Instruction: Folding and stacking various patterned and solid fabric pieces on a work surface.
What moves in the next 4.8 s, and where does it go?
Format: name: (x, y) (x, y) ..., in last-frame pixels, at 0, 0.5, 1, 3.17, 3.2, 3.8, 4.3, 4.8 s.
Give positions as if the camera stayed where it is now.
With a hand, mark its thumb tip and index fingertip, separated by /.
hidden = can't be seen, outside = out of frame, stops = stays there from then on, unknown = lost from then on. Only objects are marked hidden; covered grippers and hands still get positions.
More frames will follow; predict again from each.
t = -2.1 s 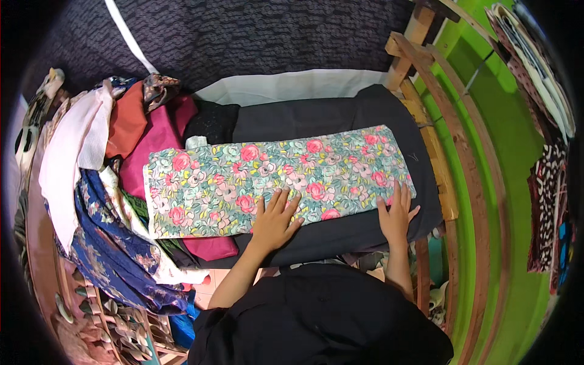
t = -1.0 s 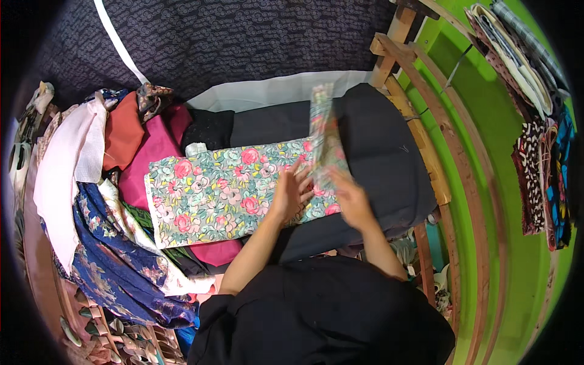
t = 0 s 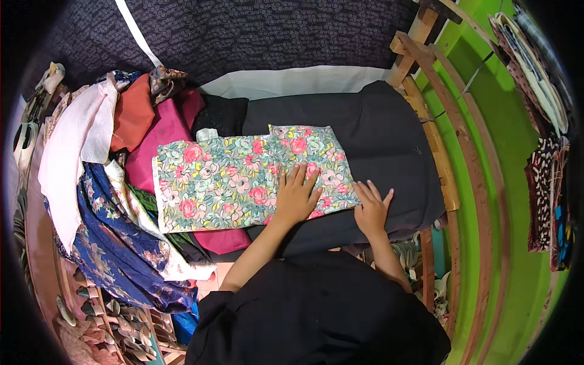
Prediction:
teal and pink floral fabric: (255, 180) (256, 178) (309, 182) (288, 188) (288, 188) (328, 175) (329, 168) (415, 178)
left hand: (319, 190)/(317, 170) (321, 189)/(317, 169) (377, 196)/(372, 172) (304, 239)/(310, 211) (307, 239)/(311, 210) (302, 133)/(293, 123) (305, 153)/(303, 151) (349, 146)/(351, 120)
right hand: (361, 205)/(357, 185) (346, 191)/(355, 190) (407, 192)/(408, 190) (327, 228)/(320, 211) (329, 225)/(321, 208) (367, 189)/(374, 196) (349, 186)/(365, 172) (439, 244)/(471, 228)

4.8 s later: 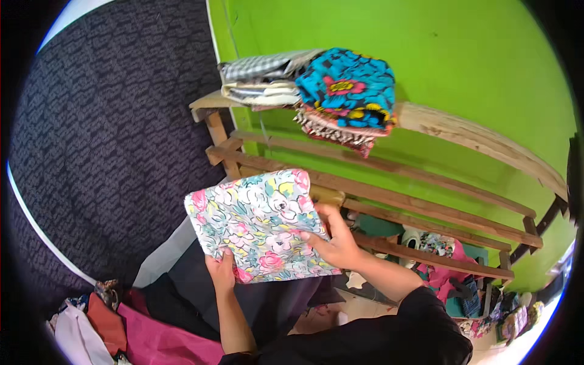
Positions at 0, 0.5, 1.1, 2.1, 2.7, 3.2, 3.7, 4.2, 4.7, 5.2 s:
teal and pink floral fabric: (260, 226) (344, 88) (328, 71) (303, 65) stops
pale pink ribbed fabric: (78, 339) (78, 339) (78, 339) (78, 339) (78, 339) (78, 339) hidden hidden outside outside
left hand: (227, 247)/(217, 233) (303, 71)/(283, 54) (340, 89)/(325, 71) (262, 316)/(257, 313) outside unknown
right hand: (302, 235)/(308, 208) (424, 98)/(443, 80) (364, 40)/(373, 20) (294, 251)/(287, 233) (246, 338)/(229, 329) outside outside outside outside outside

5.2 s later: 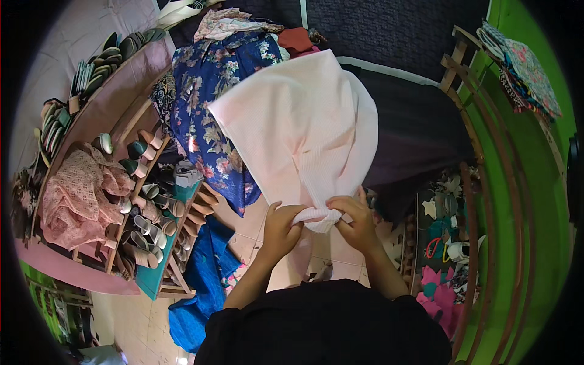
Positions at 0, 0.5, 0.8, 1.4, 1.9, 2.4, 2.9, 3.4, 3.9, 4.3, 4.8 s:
pale pink ribbed fabric: (301, 137) (304, 189) (285, 254) (298, 266) (321, 262) (366, 198) (373, 178) (397, 127) (386, 87) (404, 54) (405, 86)
left hand: (299, 222)/(307, 208) (233, 253)/(242, 237) (239, 230)/(244, 221) (307, 229)/(304, 224) (331, 237)/(331, 229) (301, 161)/(310, 151) (331, 149)/(334, 142) (384, 57)/(380, 59) (411, 4)/(418, 1) outside (362, 80)/(366, 75)
right hand: (329, 222)/(329, 211) (320, 246)/(316, 237) (330, 243)/(326, 236) (324, 251)/(330, 240) (345, 235)/(342, 224) (454, 184)/(459, 169) (461, 137)/(452, 131) (471, 91)/(481, 79) (391, 86)/(390, 73) (426, 4)/(434, 1) (448, 91)/(447, 82)

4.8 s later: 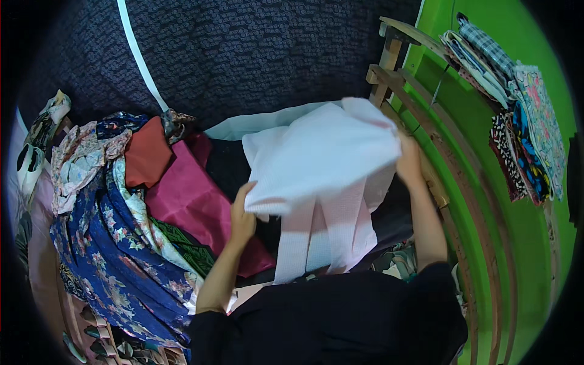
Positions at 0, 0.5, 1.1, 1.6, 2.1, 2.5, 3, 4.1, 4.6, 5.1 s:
pale pink ribbed fabric: (321, 173) (320, 187) (318, 147) (316, 171) (316, 172) (315, 174) (320, 196) (316, 203) (315, 194) (318, 195)
left hand: (253, 198)/(256, 182) (304, 245)/(305, 233) (245, 130)/(245, 117) (265, 215)/(248, 196) (259, 229)/(261, 231) (270, 249)/(267, 240) (229, 275)/(223, 266) (274, 273)/(272, 265) (239, 234)/(244, 242) (241, 242)/(245, 247)
right hand: (391, 148)/(387, 132) (360, 234)/(359, 221) (392, 127)/(390, 108) (374, 191)/(377, 170) (368, 206)/(372, 205) (363, 206)/(365, 206) (417, 206)/(419, 200) (402, 189)/(405, 189) (390, 182)/(396, 184) (396, 187)/(402, 189)

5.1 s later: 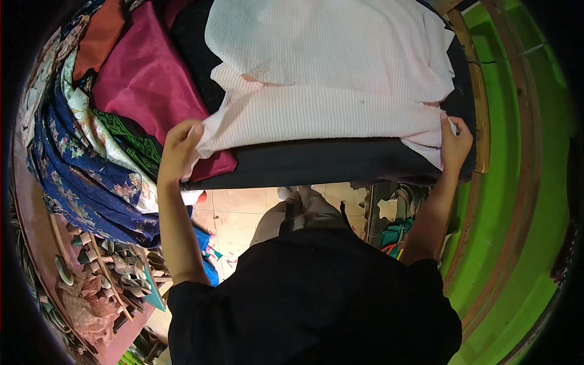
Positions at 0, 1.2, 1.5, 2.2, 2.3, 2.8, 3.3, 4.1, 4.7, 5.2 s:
pale pink ribbed fabric: (328, 78) (330, 101) (333, 100) (327, 76) (324, 81) (317, 106) (324, 102) (308, 148) (314, 154) (308, 171)
left hand: (200, 128)/(206, 134) (260, 61)/(270, 35) outside (191, 167)/(200, 147) (196, 177)/(204, 157) (226, 189)/(215, 179) (189, 159)/(196, 156) (247, 235)/(244, 209) (242, 229)/(244, 218) (241, 235)/(237, 240)
right hand: (442, 116)/(447, 121) (317, 68)/(313, 59) (384, 47)/(390, 32) (442, 164)/(438, 147) (425, 186)/(425, 167) (280, 182)/(266, 163) (315, 162)/(289, 150) (253, 234)/(244, 196) (264, 218)/(251, 216) (251, 223)/(256, 224)

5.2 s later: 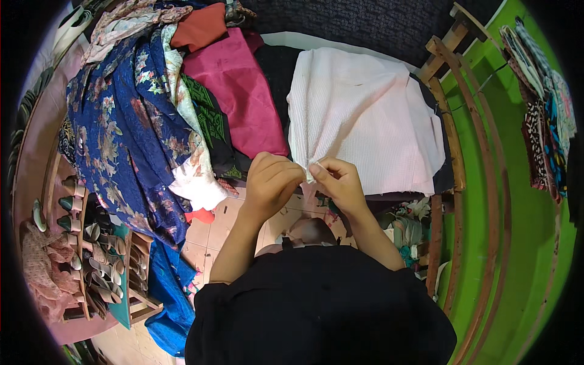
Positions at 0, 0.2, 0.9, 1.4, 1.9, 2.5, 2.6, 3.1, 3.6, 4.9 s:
pale pink ribbed fabric: (360, 123) (361, 121) (338, 103) (342, 122) (350, 122) (354, 127) (355, 127) (360, 126) (356, 124) (353, 137)
left hand: (301, 179)/(303, 173) (300, 178)/(306, 170) (138, 84)/(137, 83) (151, 104)/(151, 105) (260, 138)/(262, 130) (330, 160)/(333, 158) (329, 160)/(332, 159) (287, 144)/(289, 137) (286, 158)/(291, 151) (239, 211)/(237, 209)
right hand: (313, 167)/(310, 178) (310, 168)/(308, 176) (403, 165)/(402, 151) (425, 166)/(425, 155) (411, 185)/(411, 176) (425, 181)/(420, 171) (415, 187)/(417, 181) (424, 191)/(424, 194) (398, 185)/(396, 188) (364, 238)/(362, 238)

